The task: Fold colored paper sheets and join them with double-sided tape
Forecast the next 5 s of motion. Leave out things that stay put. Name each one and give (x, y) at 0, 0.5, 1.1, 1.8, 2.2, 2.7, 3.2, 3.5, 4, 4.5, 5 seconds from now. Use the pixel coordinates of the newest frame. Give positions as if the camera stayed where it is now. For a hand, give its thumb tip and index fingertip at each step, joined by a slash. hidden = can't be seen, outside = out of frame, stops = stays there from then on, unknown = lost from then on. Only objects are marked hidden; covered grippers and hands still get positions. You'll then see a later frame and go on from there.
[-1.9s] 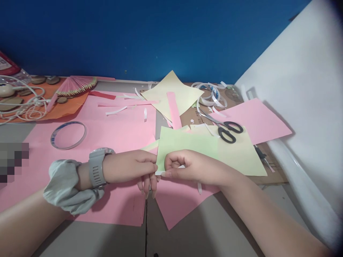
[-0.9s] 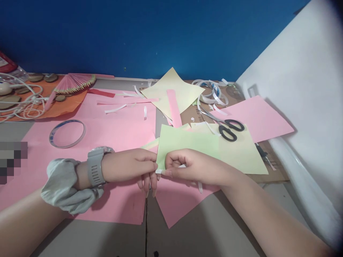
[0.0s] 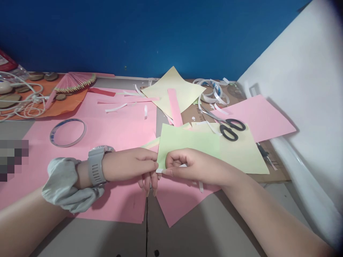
light green paper sheet: (189, 143) (188, 143) (189, 143) (188, 144) (188, 144) (190, 144) (185, 147) (181, 146) stops
white double-sided tape strip: (182, 166) (182, 165) (182, 165) (182, 165) (182, 166) (182, 166) (180, 170) (179, 170) (178, 169) stops
left hand: (159, 168)/(159, 174) (161, 167)/(161, 175) (162, 163)/(161, 175) (162, 163)/(161, 176) (166, 168)/(159, 182) (167, 166)/(159, 180) (155, 203)/(160, 171) (151, 206)/(161, 173) (154, 223)/(163, 171) stops
right hand: (166, 173)/(174, 174) (166, 173)/(174, 174) (167, 173)/(175, 174) (167, 172)/(174, 174) (166, 171)/(172, 174) (168, 165)/(174, 174) (169, 173)/(182, 178) (167, 172)/(182, 177) (169, 171)/(184, 174) stops

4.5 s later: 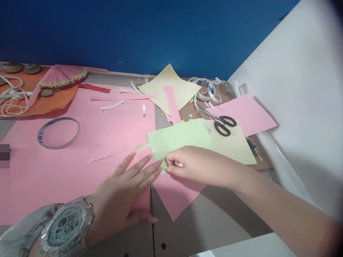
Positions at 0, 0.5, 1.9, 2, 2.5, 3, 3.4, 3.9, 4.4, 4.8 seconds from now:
white double-sided tape strip: (180, 165) (179, 165) (189, 164) (189, 164) (188, 167) (185, 166) (183, 165) stops
left hand: (159, 216)/(166, 169) (159, 217)/(165, 171) (160, 216)/(166, 171) (159, 216)/(167, 171) (158, 227)/(168, 173) (159, 224)/(166, 171) stops
right hand: (171, 168)/(187, 169) (174, 168)/(188, 169) (197, 159)/(206, 166) (198, 159)/(207, 166) (195, 164)/(203, 171) (194, 162)/(203, 169) (192, 162)/(200, 169) (192, 161)/(201, 168) (193, 161)/(203, 169) (194, 163)/(205, 170)

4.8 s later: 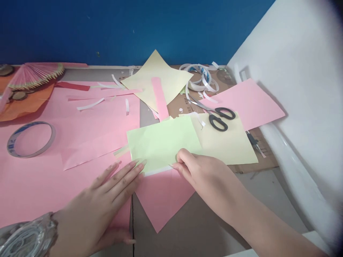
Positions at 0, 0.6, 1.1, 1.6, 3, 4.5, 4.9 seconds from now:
light green paper sheet: (163, 145) (164, 145) (155, 150) (146, 155) (138, 155) stops
white double-sided tape strip: (168, 168) (166, 168) (166, 168) (153, 179) (163, 173) (159, 181) (156, 182)
pink paper sheet with yellow edge: (161, 189) (161, 189) (161, 189) (144, 201) (145, 209) stops
right hand: (181, 166)/(192, 175) (181, 164)/(191, 173) (185, 165)/(189, 170) (188, 171)/(191, 181) (180, 164)/(184, 173) (172, 176)/(179, 184) (170, 170)/(174, 153)

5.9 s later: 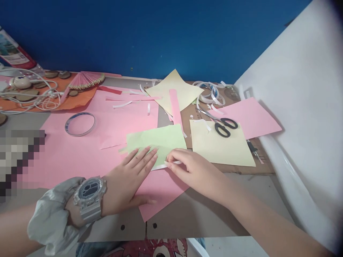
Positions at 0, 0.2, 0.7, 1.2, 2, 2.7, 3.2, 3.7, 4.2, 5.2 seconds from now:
white double-sided tape strip: (160, 166) (163, 166) (162, 167) (167, 167) (169, 166) (166, 166) (166, 166) (165, 166) (165, 166) (169, 164)
left hand: (157, 202)/(160, 158) (153, 210)/(162, 164) (150, 211)/(162, 164) (148, 217)/(163, 164) (148, 218)/(162, 165) (150, 214)/(161, 166) (151, 214)/(161, 165) (151, 212)/(161, 165) (146, 207)/(161, 165) (165, 210)/(171, 163)
right hand: (171, 162)/(174, 170) (172, 162)/(176, 170) (172, 163)/(173, 170) (173, 163)/(174, 171) (174, 164)/(175, 170) (177, 158)/(181, 167) (178, 160)/(180, 167) (178, 162)/(178, 172) (178, 162)/(181, 172) (178, 159)/(185, 171)

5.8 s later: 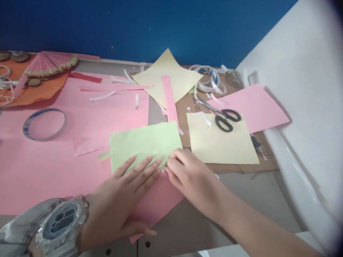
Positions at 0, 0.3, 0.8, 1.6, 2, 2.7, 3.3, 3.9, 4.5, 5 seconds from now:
white double-sided tape strip: (162, 170) (161, 170) (164, 169) (166, 169) (166, 169) (166, 169) (179, 167) (180, 166) (179, 167) (182, 166)
left hand: (156, 235)/(163, 172) (157, 231)/(164, 172) (156, 232)/(164, 172) (156, 228)/(163, 172) (158, 227)/(164, 172) (154, 210)/(164, 172) (181, 223)/(177, 165) (182, 224)/(178, 166) (182, 225)/(178, 166) (181, 220)/(180, 167)
right hand: (174, 169)/(173, 180) (174, 168)/(173, 179) (174, 165)/(178, 175) (177, 163)/(182, 173) (179, 163)/(183, 173) (183, 165)/(186, 176) (189, 157)/(195, 172) (187, 162)/(190, 171) (186, 161)/(193, 164) (191, 152)/(190, 155)

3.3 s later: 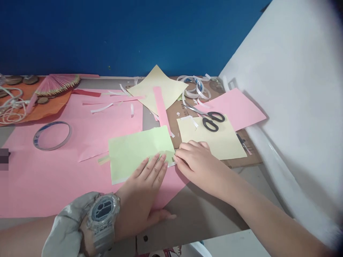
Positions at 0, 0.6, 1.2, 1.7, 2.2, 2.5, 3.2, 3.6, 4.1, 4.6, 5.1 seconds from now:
light green paper sheet: (141, 153) (141, 152) (142, 153) (142, 153) (142, 152) (132, 153) (128, 154) (128, 154) (128, 154) (127, 153) (156, 152)
white double-sided tape strip: (170, 165) (172, 165) (170, 165) (173, 164) (173, 164) (165, 168) (163, 169) (163, 169) (160, 171) (156, 173) hidden
pink paper sheet with yellow edge: (163, 190) (163, 190) (163, 190) (163, 190) (163, 190) (161, 187) (145, 209) stops
left hand: (175, 216)/(170, 164) (176, 217)/(171, 165) (176, 217)/(171, 165) (175, 214)/(173, 166) (174, 204)/(170, 159) (162, 198)/(162, 164) (161, 178)/(166, 158) (161, 179)/(167, 157) (160, 179)/(166, 157) (160, 171)/(161, 162) (151, 166)/(155, 170)
right hand: (180, 156)/(185, 169) (178, 160)/(182, 169) (177, 160)/(183, 162) (181, 151)/(181, 155) (181, 147)/(178, 148) (178, 161)/(173, 160) (173, 166)/(171, 169) (169, 168)/(170, 171) (173, 166)/(168, 170) (173, 166)/(167, 166) (172, 161)/(162, 157)

